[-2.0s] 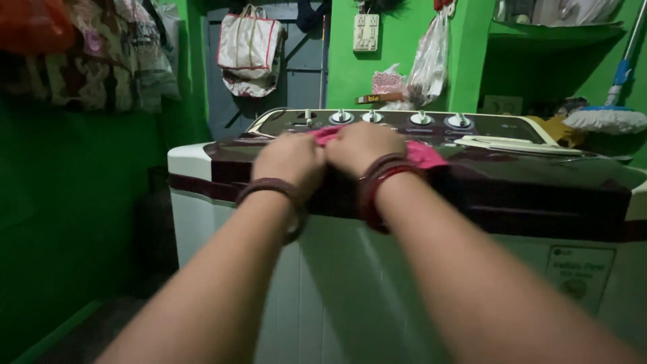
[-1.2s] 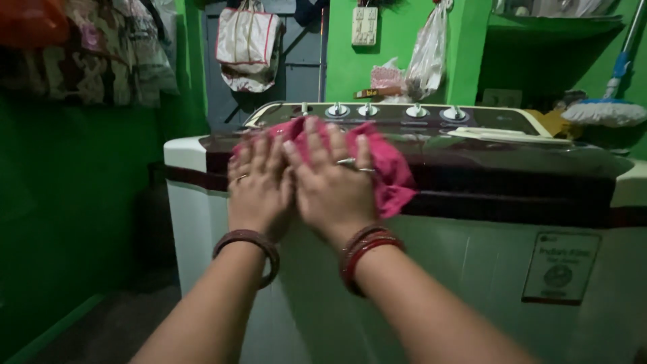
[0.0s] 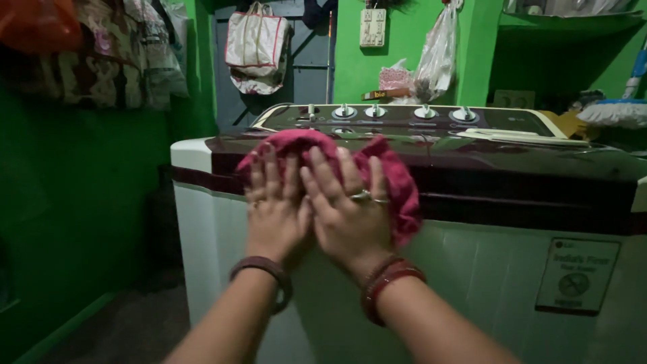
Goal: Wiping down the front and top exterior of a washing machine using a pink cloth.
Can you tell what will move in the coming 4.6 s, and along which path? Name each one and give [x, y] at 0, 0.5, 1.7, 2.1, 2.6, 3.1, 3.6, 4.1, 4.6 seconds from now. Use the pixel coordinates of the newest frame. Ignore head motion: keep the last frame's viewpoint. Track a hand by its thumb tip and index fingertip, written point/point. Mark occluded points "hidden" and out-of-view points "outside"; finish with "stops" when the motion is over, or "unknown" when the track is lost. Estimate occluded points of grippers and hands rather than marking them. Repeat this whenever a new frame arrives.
pink cloth: [336, 176] [310, 178] [261, 214] [261, 195] [245, 217] [227, 212] [217, 197] [210, 236] [204, 199]
left hand: [306, 196]/[290, 153] [269, 191]/[259, 151] [235, 229]/[219, 194] [232, 207]/[211, 179] [214, 224]/[183, 194] [202, 209]/[183, 178] [213, 189]/[189, 160] [205, 231]/[181, 202] [197, 189]/[183, 154]
right hand: [316, 205]/[306, 169] [281, 204]/[270, 168] [234, 245]/[231, 223] [226, 216]/[225, 194] [218, 242]/[214, 213] [209, 251]/[206, 211] [213, 223]/[211, 191] [213, 280]/[214, 250] [209, 234]/[198, 190]

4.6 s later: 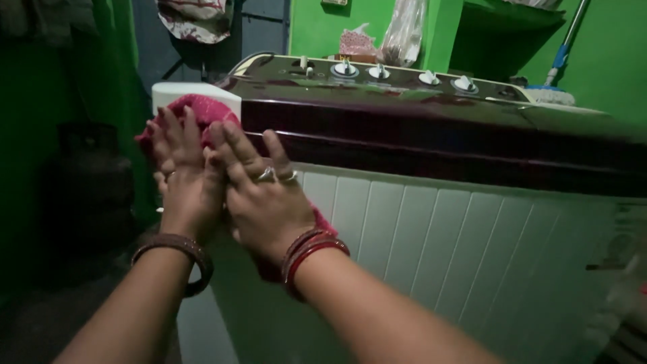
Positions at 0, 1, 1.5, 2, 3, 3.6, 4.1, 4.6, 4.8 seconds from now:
pink cloth: [224, 167] [216, 224] [215, 195] [215, 253] [235, 214] [308, 231] [221, 200] [270, 215] [252, 203]
left hand: [221, 154]/[189, 108] [214, 209]/[168, 167] [217, 185]/[176, 144] [213, 246]/[176, 213] [253, 216]/[207, 165] [333, 249]/[294, 182] [225, 208]/[179, 153] [289, 237]/[260, 166] [268, 227]/[244, 159]
right hand: [232, 208]/[218, 155] [227, 261]/[216, 216] [227, 217]/[213, 172] [219, 274]/[213, 244] [258, 241]/[240, 198] [326, 267]/[316, 215] [230, 228]/[210, 174] [276, 253]/[274, 194] [257, 242]/[253, 184]

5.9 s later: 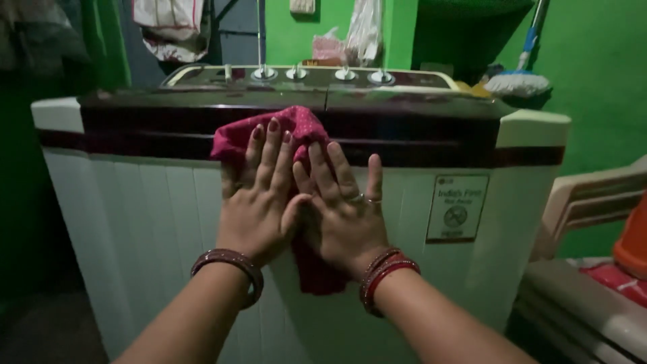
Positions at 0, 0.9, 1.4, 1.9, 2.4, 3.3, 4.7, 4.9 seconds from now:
pink cloth: [293, 182] [320, 152] [328, 151] [305, 209] [300, 203] [320, 197] [390, 183] [397, 147]
left hand: [306, 192]/[285, 134] [322, 145]/[311, 100] [331, 143]/[322, 95] [307, 237]/[298, 184] [311, 216]/[297, 166] [330, 208]/[312, 155] [363, 193]/[382, 145] [357, 153]/[379, 98]
right hand: [299, 207]/[297, 157] [330, 156]/[328, 109] [337, 161]/[342, 117] [320, 230]/[311, 179] [316, 224]/[312, 171] [340, 214]/[324, 167] [407, 204]/[397, 154] [433, 154]/[393, 123]

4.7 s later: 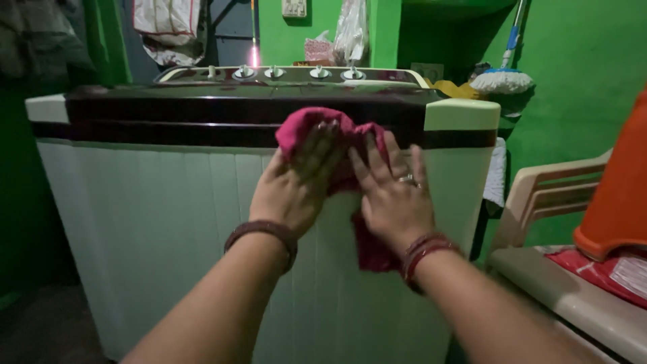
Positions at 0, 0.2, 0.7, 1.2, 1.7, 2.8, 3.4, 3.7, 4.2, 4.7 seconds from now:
pink cloth: [349, 174] [350, 142] [324, 140] [299, 131] [310, 135] [324, 133] [294, 142] [285, 171] [276, 185] [264, 199]
left hand: [325, 183]/[340, 141] [316, 148]/[332, 101] [303, 115]/[294, 79] [258, 98]/[253, 75] [271, 87]/[267, 96] [282, 83]/[271, 90] [285, 129]/[274, 99] [279, 182]/[266, 138] [269, 194]/[248, 149] [259, 213]/[237, 171]
right hand: [366, 193]/[353, 148] [383, 148]/[345, 122] [342, 109]/[327, 84] [294, 83]/[286, 73] [299, 82]/[313, 98] [297, 79]/[309, 89] [290, 134]/[291, 101] [284, 178]/[284, 137] [275, 193]/[260, 154] [258, 204]/[246, 167]

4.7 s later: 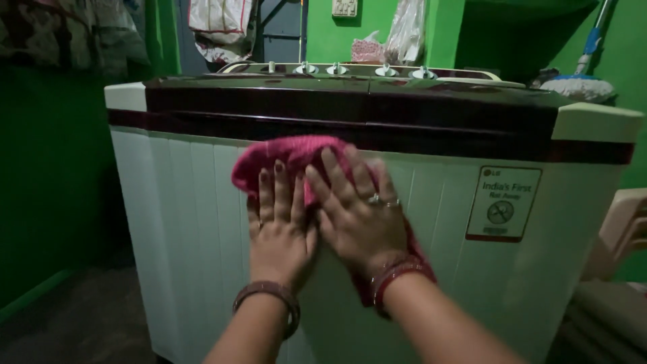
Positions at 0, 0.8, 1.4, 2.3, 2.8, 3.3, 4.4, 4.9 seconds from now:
pink cloth: [326, 202] [357, 204] [331, 257] [304, 244] [306, 207] [310, 272] [309, 297] [333, 237]
left hand: [317, 217]/[298, 169] [359, 208]/[344, 156] [316, 274]/[304, 224] [296, 241]/[274, 200] [314, 212]/[304, 165] [316, 279]/[304, 235] [318, 310]/[311, 258] [351, 242]/[345, 191]
right hand: [319, 208]/[310, 164] [382, 214]/[366, 184] [358, 285]/[336, 256] [322, 283]/[298, 241] [331, 209]/[346, 167] [332, 279]/[351, 242] [326, 306]/[323, 269] [356, 241]/[359, 200]

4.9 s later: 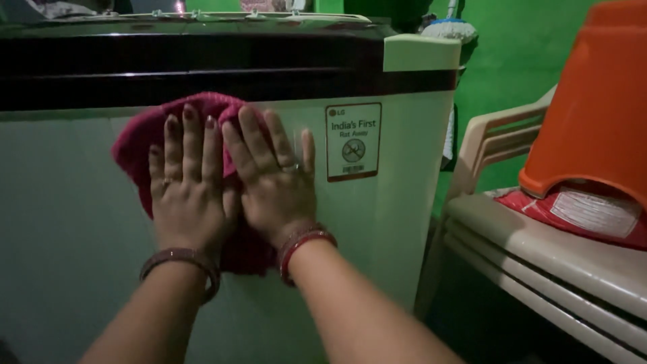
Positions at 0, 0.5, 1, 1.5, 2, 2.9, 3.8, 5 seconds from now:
pink cloth: [207, 172] [223, 244] [244, 173] [267, 247] [275, 157] [281, 199] [295, 236] [172, 201]
left hand: [230, 174]/[210, 119] [243, 253]/[226, 205] [267, 176]/[257, 122] [286, 258]/[277, 211] [297, 162]/[290, 103] [297, 205]/[298, 151] [312, 251]/[314, 199] [181, 214]/[151, 152]
right hand: [238, 173]/[226, 126] [251, 245]/[240, 209] [277, 176]/[268, 129] [293, 255]/[289, 216] [311, 164]/[300, 109] [319, 207]/[311, 156] [325, 246]/[325, 199] [202, 200]/[160, 156]

